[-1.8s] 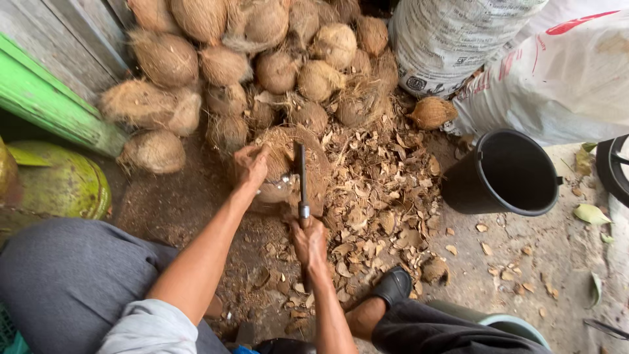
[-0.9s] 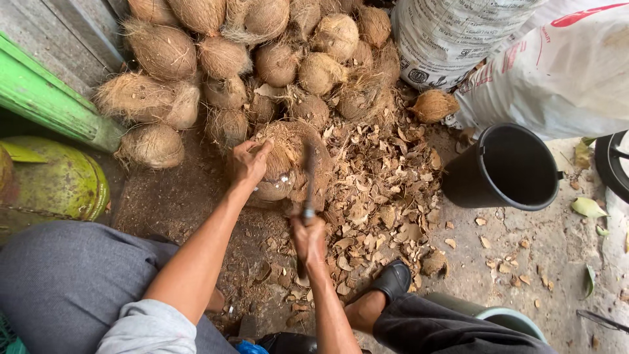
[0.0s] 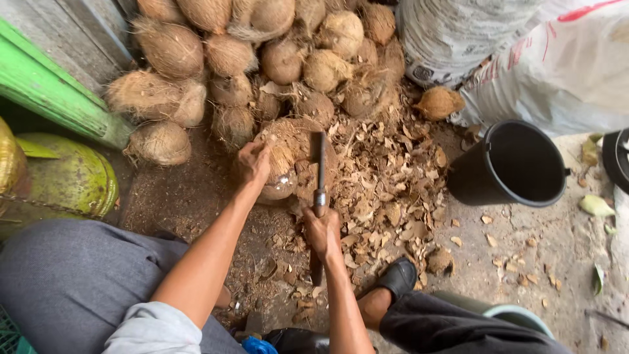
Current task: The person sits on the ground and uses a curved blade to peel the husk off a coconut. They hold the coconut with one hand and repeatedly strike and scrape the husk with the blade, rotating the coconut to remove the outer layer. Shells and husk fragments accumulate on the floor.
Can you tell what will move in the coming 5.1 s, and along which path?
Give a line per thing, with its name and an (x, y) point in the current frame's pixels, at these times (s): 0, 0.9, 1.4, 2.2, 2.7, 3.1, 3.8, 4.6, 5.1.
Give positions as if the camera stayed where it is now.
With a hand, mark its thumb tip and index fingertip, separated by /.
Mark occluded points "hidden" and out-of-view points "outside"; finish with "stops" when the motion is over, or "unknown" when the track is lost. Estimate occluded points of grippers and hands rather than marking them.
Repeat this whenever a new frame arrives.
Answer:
machete with wooden handle: (319, 199) (314, 202) (326, 196) (317, 194) (310, 206) (304, 209) (313, 204) (300, 204) (335, 191)
left hand: (268, 139)/(263, 151) (261, 141)/(261, 155) (263, 143)/(260, 151) (264, 145)/(258, 152) (251, 139)/(239, 158) (268, 148)/(258, 150) (265, 145)/(256, 150) (263, 144)/(252, 151) (272, 139)/(265, 154)
right hand: (307, 208)/(308, 220) (300, 211)/(300, 224) (302, 206)/(303, 222) (300, 204)/(299, 220) (297, 222)/(295, 228) (295, 216)/(295, 224) (302, 209)/(300, 218) (295, 210)/(295, 226) (313, 193)/(313, 210)

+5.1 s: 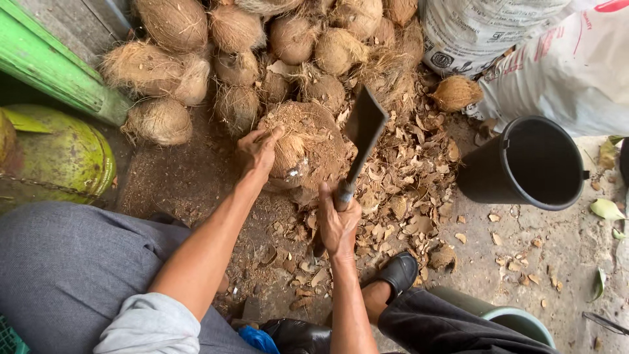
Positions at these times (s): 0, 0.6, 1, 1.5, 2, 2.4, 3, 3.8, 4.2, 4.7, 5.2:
partly shelled coconut: (285, 159) (282, 146) (268, 153) (279, 156) (276, 154) (277, 160) (273, 156) (270, 162) (274, 152) (272, 156) (277, 154)
machete with wooden handle: (346, 187) (316, 191) (325, 188) (329, 194) (312, 199) (307, 207) (321, 193) (334, 189) (317, 195) (314, 197) (328, 191)
left hand: (281, 126)/(273, 141) (295, 129)/(252, 121) (279, 133)/(261, 118) (286, 123)/(266, 118) (283, 128)/(263, 122) (279, 122)/(265, 122) (275, 127)/(248, 123) (267, 133)/(252, 128) (270, 131)/(257, 122) (268, 134)/(256, 121) (266, 136)/(260, 127)
right hand: (322, 188)/(321, 205) (301, 199)/(303, 215) (309, 196)/(313, 216) (308, 196)/(311, 212) (298, 201)/(294, 211) (294, 206)/(293, 220) (306, 199)/(303, 209) (316, 188)/(318, 196) (305, 196)/(305, 198) (304, 197)/(304, 214) (308, 194)/(306, 208)

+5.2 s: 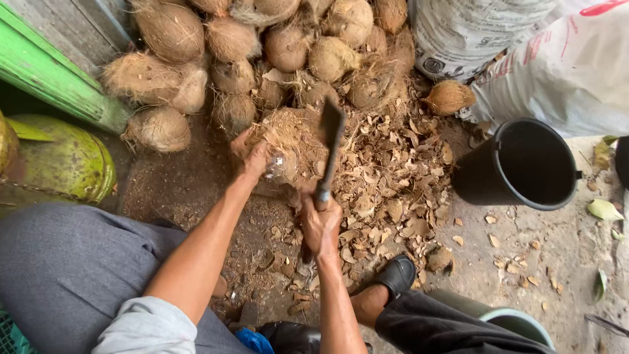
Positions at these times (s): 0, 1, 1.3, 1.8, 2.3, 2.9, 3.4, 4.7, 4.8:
machete with wooden handle: (323, 190) (327, 185) (315, 210) (320, 194) (323, 201) (307, 200) (311, 193) (321, 186) (306, 195)
left hand: (263, 138)/(257, 130) (271, 137)/(263, 136) (270, 137)/(263, 141) (266, 133)/(254, 123) (274, 135)/(255, 127) (260, 123)/(247, 124) (267, 124)/(257, 124) stops
right hand: (304, 194)/(302, 208) (312, 194)/(309, 207) (298, 210)/(297, 219) (304, 197)/(307, 205) (311, 204)/(313, 207) (296, 205)/(300, 222) (300, 194)/(304, 211) (305, 193)/(304, 206) (301, 203)/(298, 211)

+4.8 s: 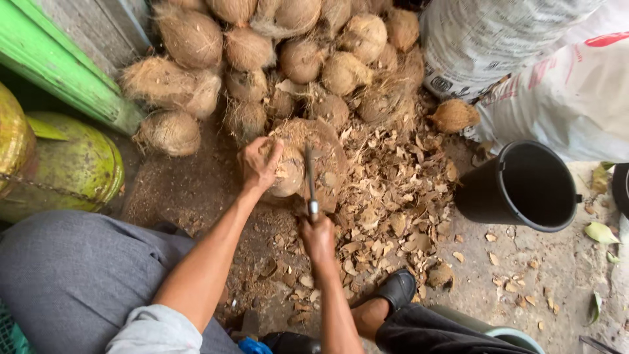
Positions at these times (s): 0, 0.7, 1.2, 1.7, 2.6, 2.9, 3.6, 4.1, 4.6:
machete with wooden handle: (313, 207) (331, 200) (332, 200) (326, 200) (301, 208) (326, 200) (317, 216) (324, 213) (313, 218)
left hand: (281, 141)/(274, 144) (278, 142)/(271, 143) (274, 147)/(267, 147) (263, 147)/(262, 150) (266, 146)/(260, 147) (264, 147)/(255, 145) (265, 142)/(264, 151) (278, 142)/(265, 142) (280, 143)/(269, 146)
right hand: (308, 215)/(305, 223) (309, 203)/(306, 215) (311, 208)/(309, 220) (307, 210)/(306, 222) (291, 213)/(290, 227) (306, 207)/(305, 217) (302, 227)/(300, 237) (307, 217)/(307, 231) (302, 216)/(302, 231)

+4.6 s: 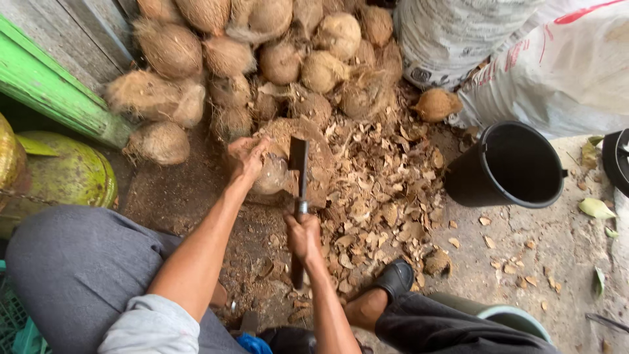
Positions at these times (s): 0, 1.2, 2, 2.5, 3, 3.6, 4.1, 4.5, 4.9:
machete with wooden handle: (301, 206) (299, 206) (300, 203) (301, 201) (295, 205) (300, 201) (290, 214) (302, 221) (315, 197)
left hand: (265, 137)/(255, 141) (256, 135)/(250, 145) (261, 139)/(252, 148) (260, 138)/(251, 147) (258, 138)/(255, 150) (268, 138)/(259, 148) (246, 136)/(242, 149) (270, 142)/(263, 145) (275, 135)/(263, 138)
right hand: (290, 206)/(291, 220) (287, 211)/(291, 223) (291, 205)/(292, 219) (288, 204)/(292, 220) (287, 207)/(287, 220) (294, 202)/(295, 218) (276, 221)/(280, 229) (289, 226)/(294, 235) (301, 203)/(301, 216)

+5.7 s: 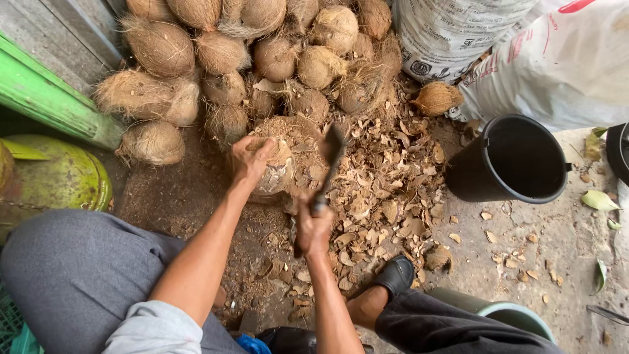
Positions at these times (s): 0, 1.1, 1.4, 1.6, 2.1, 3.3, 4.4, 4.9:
machete with wooden handle: (318, 199) (320, 198) (307, 208) (317, 208) (308, 208) (308, 205) (307, 211) (310, 203)
left hand: (269, 142)/(262, 145) (269, 153)/(268, 159) (271, 154)/(268, 158) (269, 154)/(269, 163) (270, 148)/(264, 157) (268, 161)/(253, 151) (277, 167)/(261, 150) (275, 169)/(258, 150)
right hand: (302, 199)/(300, 214) (302, 203)/(304, 219) (300, 216)/(302, 223) (300, 211)/(300, 226) (294, 211)/(293, 226) (294, 214)/(295, 229) (295, 210)/(293, 221) (294, 209)/(292, 218)

